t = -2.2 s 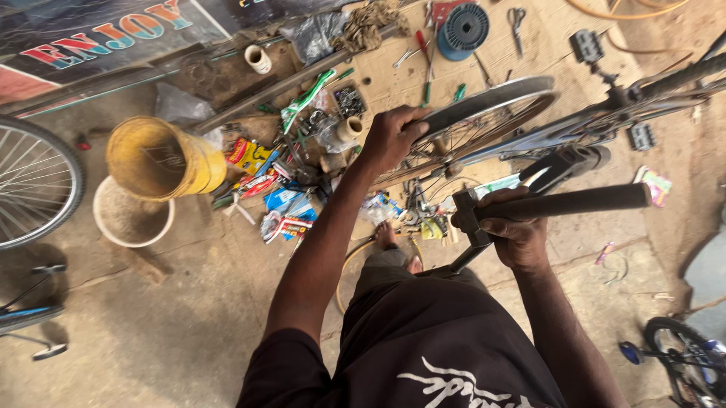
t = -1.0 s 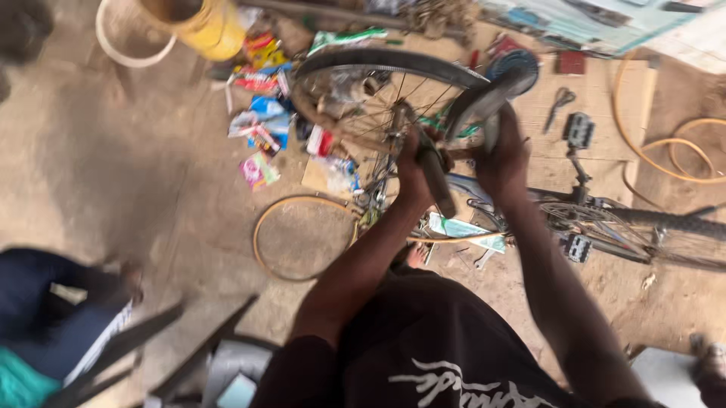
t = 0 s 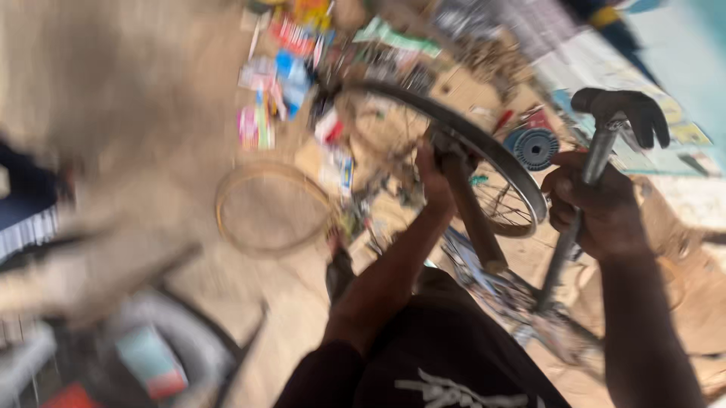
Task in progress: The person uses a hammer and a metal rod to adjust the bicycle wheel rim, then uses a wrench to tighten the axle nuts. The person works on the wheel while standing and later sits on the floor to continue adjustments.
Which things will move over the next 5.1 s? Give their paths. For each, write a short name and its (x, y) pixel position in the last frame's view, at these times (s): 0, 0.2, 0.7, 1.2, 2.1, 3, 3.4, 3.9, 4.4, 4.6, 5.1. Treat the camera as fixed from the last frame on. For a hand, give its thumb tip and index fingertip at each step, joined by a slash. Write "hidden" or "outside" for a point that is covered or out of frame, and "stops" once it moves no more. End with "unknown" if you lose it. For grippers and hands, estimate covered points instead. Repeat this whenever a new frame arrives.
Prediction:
claw hammer with metal handle: (590, 176) (540, 173) (527, 184) (562, 201) (562, 119) (520, 154) (520, 162) (534, 137) (524, 122) (509, 142) (541, 143)
wooden-handled hammer: (465, 198) (465, 197) (446, 205) (442, 193) (425, 198) (431, 205) (424, 201) (428, 199) (423, 189) (427, 195) (422, 201)
bare spoked bicycle wheel rim: (437, 159) (431, 153) (433, 152) (437, 153) (445, 156) (441, 155) (444, 155) (453, 155) (445, 153) stops
left hand: (416, 141)/(457, 132) (415, 146)/(446, 138) (403, 150)/(430, 147) (424, 139)/(443, 138) (399, 146)/(425, 140) (402, 146)/(423, 146) (397, 151)/(427, 157) (403, 141)/(434, 140) (397, 139)/(428, 135) (396, 147)/(422, 148) (390, 152)/(414, 140)
right hand: (561, 185)/(554, 159) (511, 184)/(514, 169) (502, 192)/(506, 174) (562, 207)/(549, 174) (567, 127)/(544, 92) (524, 161)/(500, 127) (517, 170)/(495, 130) (539, 147)/(526, 107) (523, 134)/(511, 130) (517, 144)/(499, 110) (555, 157)/(539, 117)

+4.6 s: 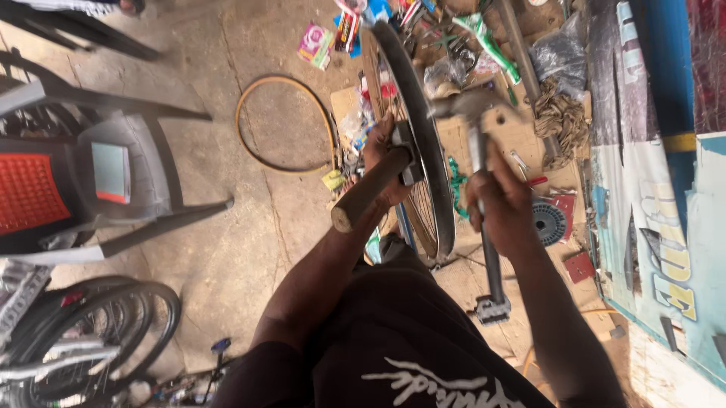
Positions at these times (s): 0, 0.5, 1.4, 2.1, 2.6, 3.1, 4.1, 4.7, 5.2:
claw hammer with metal handle: (481, 176) (502, 190) (503, 175) (478, 194) (475, 181) (485, 185) (495, 180) (512, 231) (481, 269)
wooden-handled hammer: (383, 176) (378, 179) (385, 173) (385, 149) (400, 161) (381, 153) (313, 60) (351, 62) (384, 86)
bare spoked bicycle wheel rim: (408, 142) (409, 141) (410, 142) (409, 142) (410, 142) (410, 142) (401, 124) (415, 154) (407, 174)
left hand: (384, 116)/(404, 132) (378, 119)/(405, 122) (386, 119)/(406, 126) (380, 106)/(393, 128) (384, 110)/(414, 123) (367, 102)/(398, 114) (341, 25)/(365, 52) (407, 16)/(411, 49) (445, 110)/(424, 129)
right hand: (484, 180)/(493, 143) (504, 210)/(516, 167) (504, 185)/(521, 142) (475, 200)/(475, 163) (477, 184)/(475, 144) (484, 188)/(495, 144) (450, 191)/(508, 182) (480, 231)/(526, 238) (445, 259)/(482, 277)

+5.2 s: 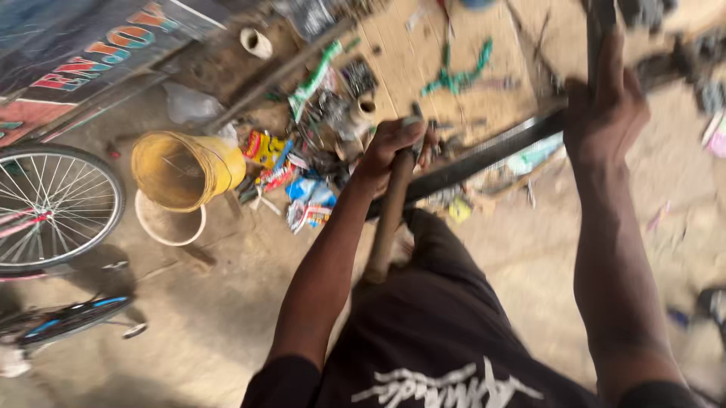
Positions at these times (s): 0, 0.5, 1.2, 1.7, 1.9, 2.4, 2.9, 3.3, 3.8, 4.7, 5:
claw hammer with metal handle: (599, 40) (609, 108) (458, 239) (459, 219) (465, 226) (466, 232) (465, 235) (432, 263) (448, 285) (457, 282) (450, 285)
wooden-handled hammer: (397, 193) (383, 190) (415, 151) (419, 137) (416, 137) (419, 145) (410, 156) (402, 270) (440, 273) (452, 270) (446, 273)
bare spoked bicycle wheel rim: (482, 153) (485, 157) (466, 161) (461, 159) (463, 157) (462, 161) (464, 165) (465, 172) (465, 170) (459, 152) (457, 155)
left hand: (414, 129)/(431, 144) (433, 132)/(445, 151) (476, 111)/(485, 132) (485, 97)/(495, 122) (479, 100)/(491, 122) (483, 106)/(497, 122) (464, 106)/(484, 108) (441, 246)/(447, 206) (498, 178)/(504, 117) (355, 226)/(351, 198) (362, 216)/(350, 198)
right hand: (582, 87)/(617, 37) (573, 119)/(637, 101) (438, 232)/(482, 231) (440, 216)/(485, 211) (447, 219)/(490, 220) (447, 226)/(491, 224) (444, 226)/(469, 215) (421, 278)/(418, 243) (435, 286)/(449, 256) (456, 271)/(462, 258) (450, 273)/(457, 260)

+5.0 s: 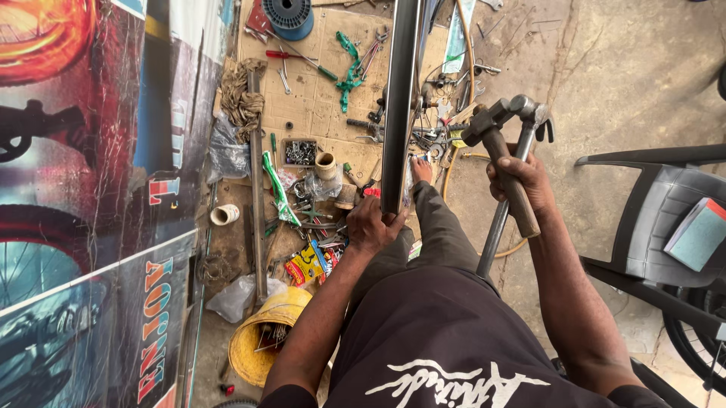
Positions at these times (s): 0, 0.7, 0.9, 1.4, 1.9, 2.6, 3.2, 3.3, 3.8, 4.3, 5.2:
claw hammer with metal handle: (515, 167) (525, 180) (529, 182) (535, 180) (534, 185) (528, 193) (530, 197) (527, 197) (523, 194) (515, 194) (533, 195)
wooden-handled hammer: (501, 164) (509, 177) (513, 180) (521, 180) (516, 183) (512, 192) (513, 193) (512, 193) (508, 190) (499, 190) (517, 193)
left hand: (405, 211)/(383, 212) (408, 129)/(379, 113) (412, 140)/(379, 128) (408, 174)/(388, 183) (404, 205)/(385, 207) (410, 154)/(390, 159) (386, 156)/(367, 138) (378, 140)/(372, 119) (384, 158)/(389, 180) (389, 162)/(381, 180) (388, 197)/(385, 198)
right hand: (502, 159)/(497, 149) (510, 172)/(504, 166) (512, 174)/(506, 167) (520, 174)/(515, 167) (515, 177)/(510, 169) (510, 187)/(509, 174) (512, 189)/(511, 179) (509, 187)/(508, 178) (505, 184)/(503, 176) (496, 186)/(495, 177) (513, 188)/(512, 179)

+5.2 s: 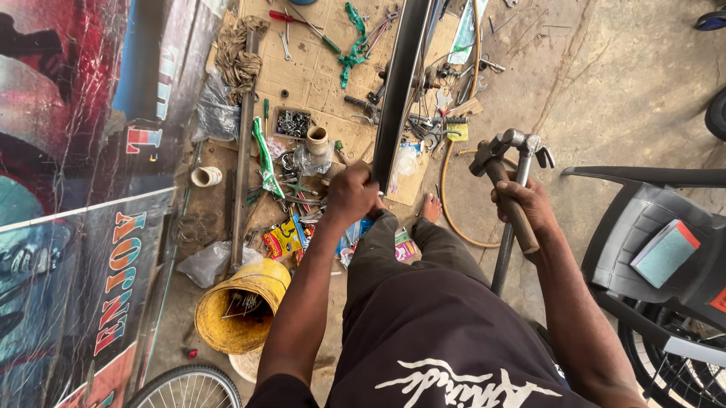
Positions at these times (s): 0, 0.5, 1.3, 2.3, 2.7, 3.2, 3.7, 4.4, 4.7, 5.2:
claw hammer with metal handle: (518, 193) (515, 195) (511, 188) (521, 194) (526, 189) (527, 202) (506, 217) (481, 217) (482, 193) (518, 170)
wooden-handled hammer: (504, 189) (501, 189) (495, 185) (506, 189) (511, 189) (513, 200) (492, 211) (468, 221) (467, 203) (503, 187)
bare spoked bicycle wheel rim: (403, 79) (402, 81) (400, 81) (399, 80) (396, 82) (384, 103) (392, 112) stops
left hand: (376, 177)/(373, 177) (386, 126)/(375, 130) (378, 189)/(373, 187) (371, 180)/(367, 182) (372, 183)/(370, 175) (368, 201)/(365, 203) (432, 205)/(428, 202) (443, 183)/(437, 173) (446, 176)/(439, 162) (478, 176)/(463, 163)
right hand: (501, 183)/(500, 175) (497, 184)/(497, 178) (492, 180)/(492, 171) (504, 184)/(501, 180) (510, 184)/(506, 179) (510, 194)/(510, 192) (486, 214)/(485, 205) (456, 221)/(453, 203) (468, 197)/(458, 185) (509, 188)/(497, 166)

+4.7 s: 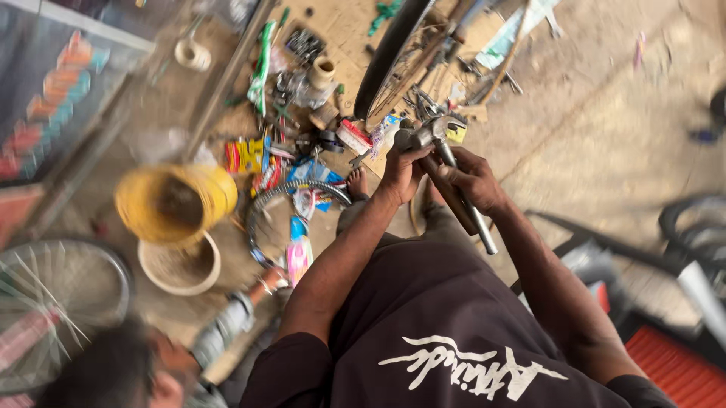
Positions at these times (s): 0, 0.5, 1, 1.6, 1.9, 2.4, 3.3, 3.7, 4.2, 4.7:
claw hammer with metal handle: (454, 176) (494, 171) (481, 196) (443, 204) (396, 198) (387, 173) (362, 165) (362, 165) hidden hidden
wooden-handled hammer: (437, 179) (475, 180) (465, 196) (433, 209) (390, 198) (373, 177) hidden hidden hidden hidden
bare spoked bicycle wheel rim: (403, 40) (403, 40) (403, 40) (403, 40) (403, 40) (403, 40) (403, 40) (403, 40) outside (438, 3)
silver wrench: hidden hidden hidden hidden hidden hidden hidden (449, 165) (434, 84) (437, 87)
left hand: (429, 144)/(428, 129) (457, 158)/(449, 142) (434, 174)/(437, 171) (400, 201)/(403, 199) (374, 216)/(379, 213) (410, 229)/(412, 230) (385, 227)/(389, 227) (336, 168)/(333, 163) outside (440, 9)/outside
right hand: (440, 171)/(436, 159) (480, 182)/(478, 161) (467, 210)/(452, 182) (431, 223)/(426, 199) (394, 213)/(390, 196) (376, 181)/(368, 175) (371, 197)/(372, 195) (442, 185)/(439, 175) (415, 125)/(428, 99) (409, 116)/(420, 105)

